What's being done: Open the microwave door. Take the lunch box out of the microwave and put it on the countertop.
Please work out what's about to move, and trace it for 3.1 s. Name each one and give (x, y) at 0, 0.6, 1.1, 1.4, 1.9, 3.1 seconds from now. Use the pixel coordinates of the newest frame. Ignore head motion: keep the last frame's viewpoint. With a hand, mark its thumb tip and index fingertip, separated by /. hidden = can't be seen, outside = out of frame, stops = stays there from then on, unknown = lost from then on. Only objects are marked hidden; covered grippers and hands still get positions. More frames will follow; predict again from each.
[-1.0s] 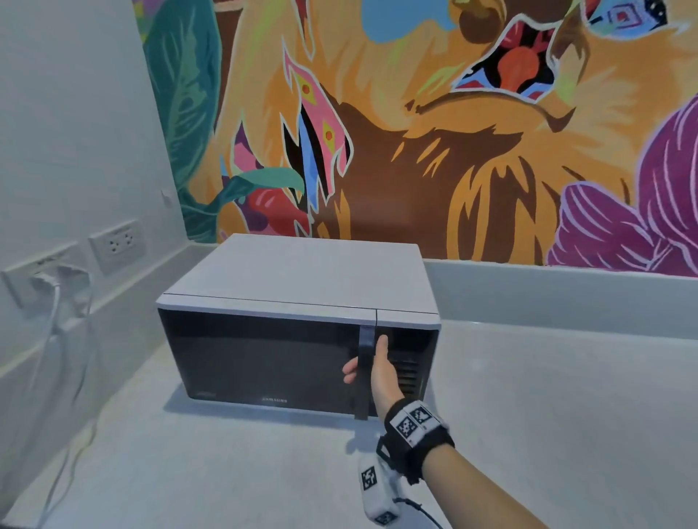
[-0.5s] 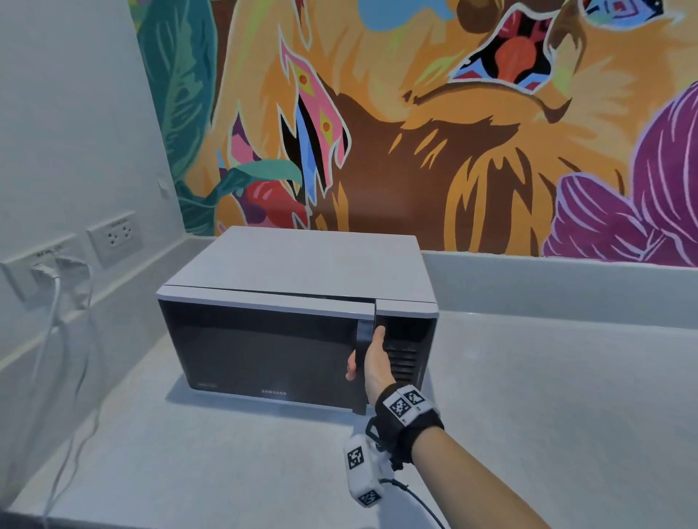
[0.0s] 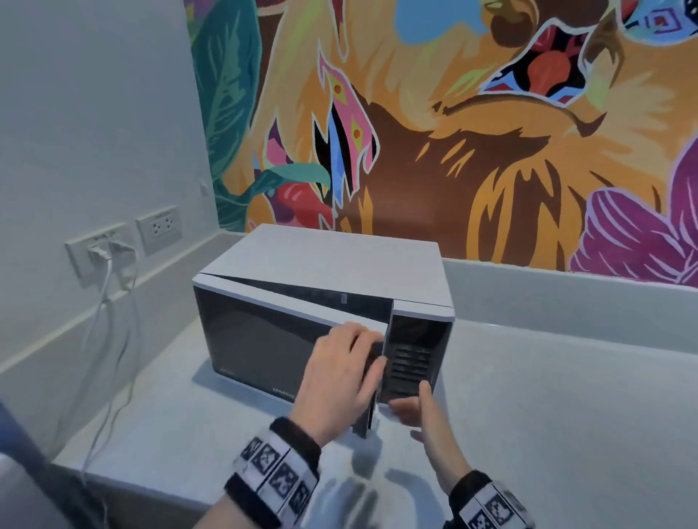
black microwave door: (284, 349) (179, 388) (130, 400) (111, 423) (111, 423) hidden
translucent plastic lunch box: hidden (306, 326) (306, 326) (306, 326) (312, 319) (662, 519)
left hand: (385, 360)/(381, 347) (263, 440)/(218, 429) (161, 446)/(107, 417) (306, 347)/(307, 348) (288, 322)/(284, 325) (616, 523)/(568, 462)
right hand: (426, 383)/(387, 403) (343, 423)/(328, 440) (320, 377)/(314, 380) (339, 340)/(339, 339) (339, 335)/(339, 336) (678, 523)/(678, 520)

